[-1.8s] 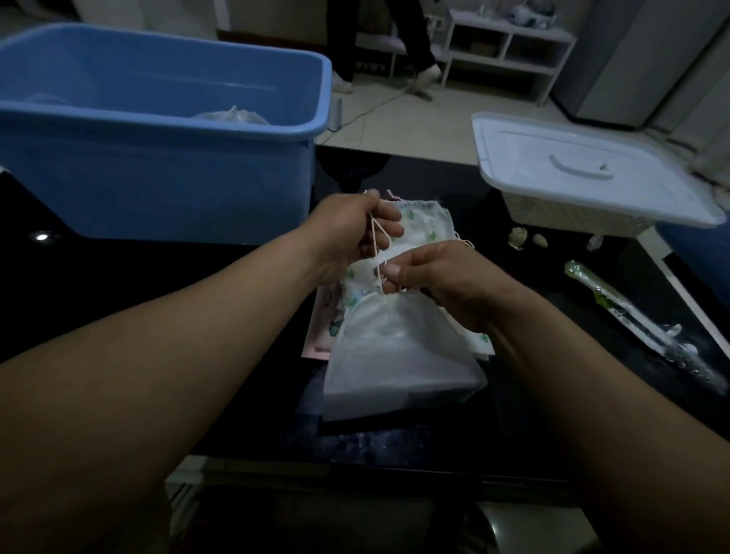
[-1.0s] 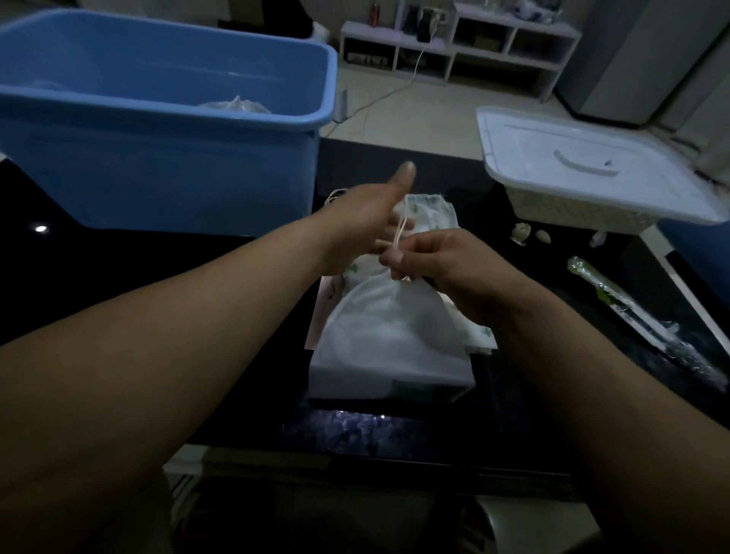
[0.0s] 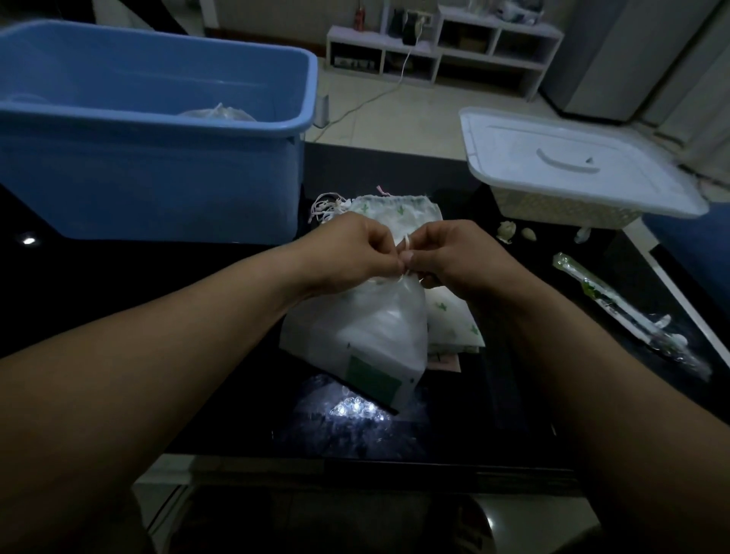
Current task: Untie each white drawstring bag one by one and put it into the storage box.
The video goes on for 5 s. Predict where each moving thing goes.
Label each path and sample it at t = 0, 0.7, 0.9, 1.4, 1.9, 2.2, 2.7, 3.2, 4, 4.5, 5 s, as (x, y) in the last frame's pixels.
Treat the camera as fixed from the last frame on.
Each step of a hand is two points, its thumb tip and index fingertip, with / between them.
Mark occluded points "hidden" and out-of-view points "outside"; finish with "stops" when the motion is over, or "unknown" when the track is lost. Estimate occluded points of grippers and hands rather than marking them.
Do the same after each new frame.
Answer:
translucent white drawstring bag with green label: (365, 337) (391, 334) (388, 333) (398, 319) (395, 307) (382, 292) (331, 129) (198, 54) (195, 114) stops
cactus-print drawstring bag: (443, 311) (443, 311) (443, 311) (443, 311) (443, 311) (443, 311) (443, 311) (443, 311) (443, 311) (403, 277) (396, 290)
left hand: (404, 267)/(396, 271) (392, 261)/(390, 267) (393, 260)/(391, 273) (373, 260)/(361, 271) (400, 225)/(376, 273) (363, 225)/(372, 247) (234, 34)/(293, 84) outside (339, 150)/(348, 163) (348, 249)/(341, 240) (330, 236)/(330, 244)
right hand: (403, 260)/(400, 259) (392, 252)/(386, 248) (394, 252)/(390, 249) (416, 242)/(412, 249) (428, 223)/(427, 229) (416, 228)/(410, 250) (375, 103)/(367, 121) (224, 11)/(235, 34) (400, 134)/(391, 142) (445, 258)/(455, 275) (434, 280)/(436, 287)

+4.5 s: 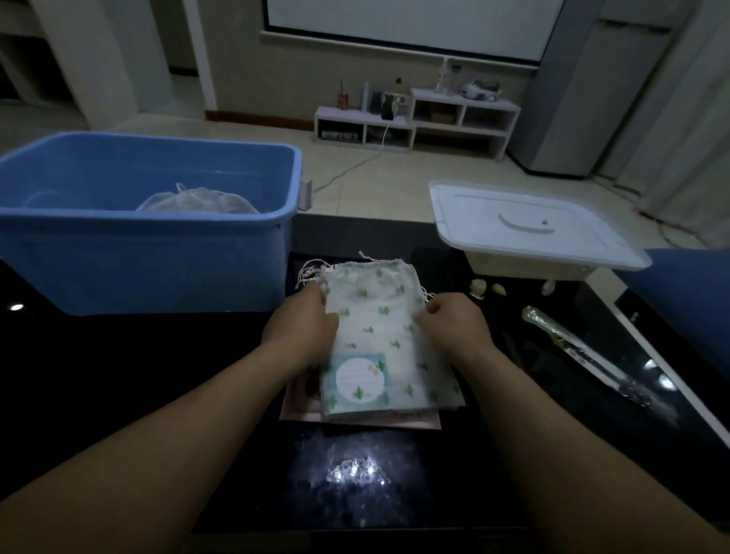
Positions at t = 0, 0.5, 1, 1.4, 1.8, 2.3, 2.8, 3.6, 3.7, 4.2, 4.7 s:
cactus-print drawstring bag: (381, 339) (375, 353) (362, 387) (363, 405) (363, 406) (368, 425) (369, 419) (356, 453) (354, 454) (355, 440) (362, 439)
left hand: (332, 313)/(325, 305) (314, 304)/(314, 312) (335, 295)/(336, 316) (338, 289)/(351, 294) (318, 294)/(327, 297) (393, 289)/(362, 298) (365, 263)/(362, 293) (354, 247)/(374, 264) (348, 243)/(367, 261) (380, 295)/(368, 310) (378, 316)/(379, 331)
right hand: (422, 318)/(431, 333) (412, 340)/(415, 346) (391, 335)/(392, 340) (388, 310)/(379, 311) (423, 310)/(428, 313) (407, 262)/(392, 264) (374, 303)/(366, 303) (356, 322)/(342, 330) (348, 321)/(334, 329) (380, 319)/(370, 327) (382, 311)/(376, 320)

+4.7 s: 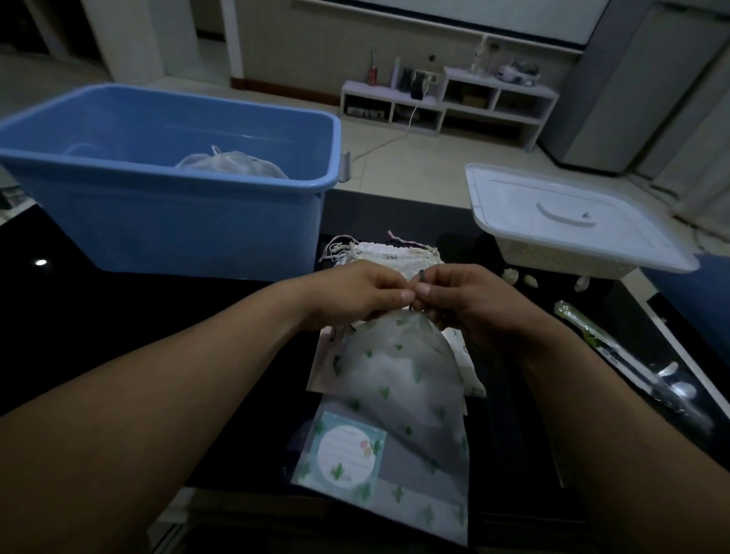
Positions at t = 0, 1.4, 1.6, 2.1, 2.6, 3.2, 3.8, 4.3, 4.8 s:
cactus-print drawstring bag: (391, 417) (389, 412) (411, 406) (412, 381) (416, 380) (371, 250) (221, 128) (175, 158) (175, 158)
left hand: (413, 296)/(414, 311) (408, 296)/(409, 297) (405, 292)/(405, 302) (389, 282)/(375, 295) (407, 281)/(377, 314) (306, 160)/(329, 188) (54, 60)/(38, 28) (223, 110)/(240, 113) (384, 323)/(360, 306)
right hand: (417, 291)/(411, 300) (414, 289)/(412, 291) (418, 286)/(411, 280) (430, 284)/(429, 290) (443, 277)/(441, 282) (406, 203)/(389, 221) (230, 94)/(223, 106) (273, 94)/(263, 101) (437, 317)/(446, 333)

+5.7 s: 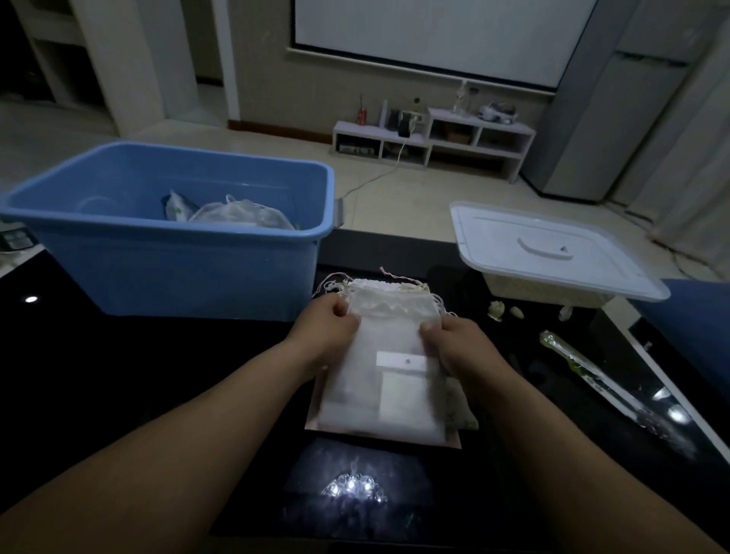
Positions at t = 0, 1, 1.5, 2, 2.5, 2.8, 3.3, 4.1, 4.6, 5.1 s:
frosted drawstring bag with white label: (386, 371) (390, 406) (392, 411) (397, 436) (376, 435) (368, 437) (359, 466) (368, 449) (371, 430) (370, 432)
left hand: (357, 322)/(347, 325) (354, 321)/(367, 322) (348, 299)/(353, 311) (404, 294)/(398, 324) (385, 272)/(382, 313) (375, 278)/(385, 305) (397, 281)/(413, 299) (407, 308)/(400, 313) (397, 329)/(389, 345) (398, 346)/(390, 346)
right hand: (423, 329)/(417, 345) (444, 323)/(433, 333) (463, 312)/(455, 325) (418, 301)/(408, 303) (389, 347)/(385, 339) (391, 341)/(386, 347) (370, 352)/(365, 365) (389, 350)/(386, 360) (401, 337)/(399, 339) (401, 339)/(401, 335)

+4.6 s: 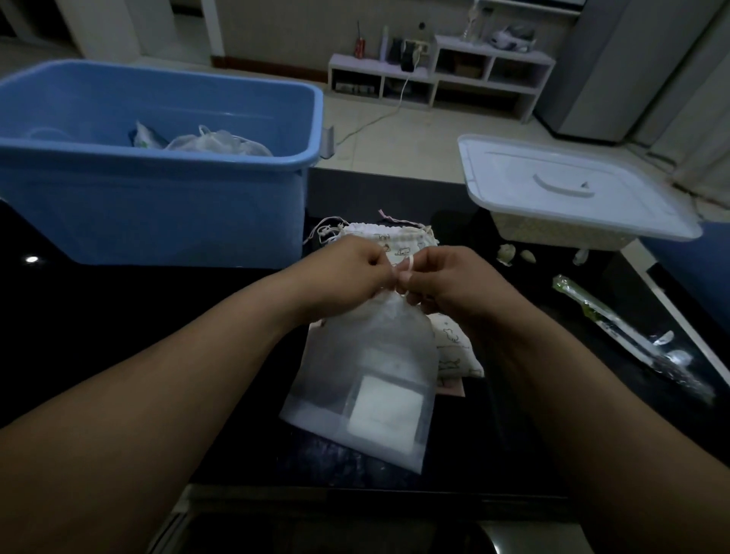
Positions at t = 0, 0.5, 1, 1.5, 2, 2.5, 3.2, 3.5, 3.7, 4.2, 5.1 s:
frosted drawstring bag with white label: (367, 379) (368, 381) (383, 375) (378, 369) (386, 347) (387, 352) (359, 255) (289, 97) (253, 87) (227, 142) (227, 142)
cat-print cloth drawstring bag: (454, 346) (454, 346) (454, 346) (454, 346) (454, 346) (454, 346) (454, 346) (454, 346) (454, 346) (454, 346) (407, 301)
left hand: (396, 272)/(387, 290) (398, 291)/(389, 290) (387, 285)/(374, 286) (389, 278)/(380, 282) (368, 260)/(364, 275) (363, 253)/(355, 273) (286, 182)/(287, 193) (78, 31)/(104, 23) (49, 65)/(59, 43) (200, 97)/(212, 86) (354, 286)/(349, 253)
right hand: (401, 282)/(399, 284) (401, 283)/(401, 279) (396, 275)/(398, 276) (399, 274)/(403, 274) (406, 268)/(407, 272) (403, 285)/(411, 284) (365, 224)/(359, 248) (287, 50)/(285, 80) (251, 51)/(255, 73) (307, 82)/(315, 77) (442, 288)/(451, 305)

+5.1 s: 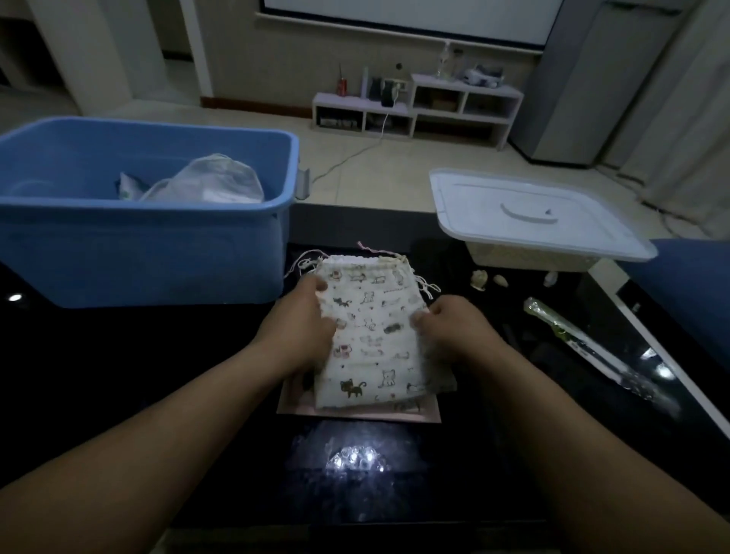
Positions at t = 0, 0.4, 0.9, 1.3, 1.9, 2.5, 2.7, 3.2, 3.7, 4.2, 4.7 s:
cat-print cloth drawstring bag: (374, 334) (360, 392) (357, 391) (359, 385) (359, 396) (353, 407) (352, 404) (354, 399) (348, 416) (345, 420) (350, 411)
left hand: (330, 319)/(325, 287) (321, 354)/(309, 350) (321, 310)/(319, 325) (333, 283)/(342, 296) (266, 294)/(280, 299) (379, 269)/(384, 292) (364, 255)/(370, 289) (321, 260)/(307, 268) (341, 228)/(359, 249) (358, 235)/(380, 270) (360, 296)/(363, 314)
right hand: (416, 316)/(425, 333) (406, 371)/(413, 387) (394, 312)/(399, 328) (396, 285)/(387, 291) (443, 299)/(434, 301) (378, 226)/(353, 239) (369, 303)/(353, 294) (372, 304)/(372, 298) (339, 320)/(328, 324) (327, 328)/(315, 340) (364, 306)/(374, 318)

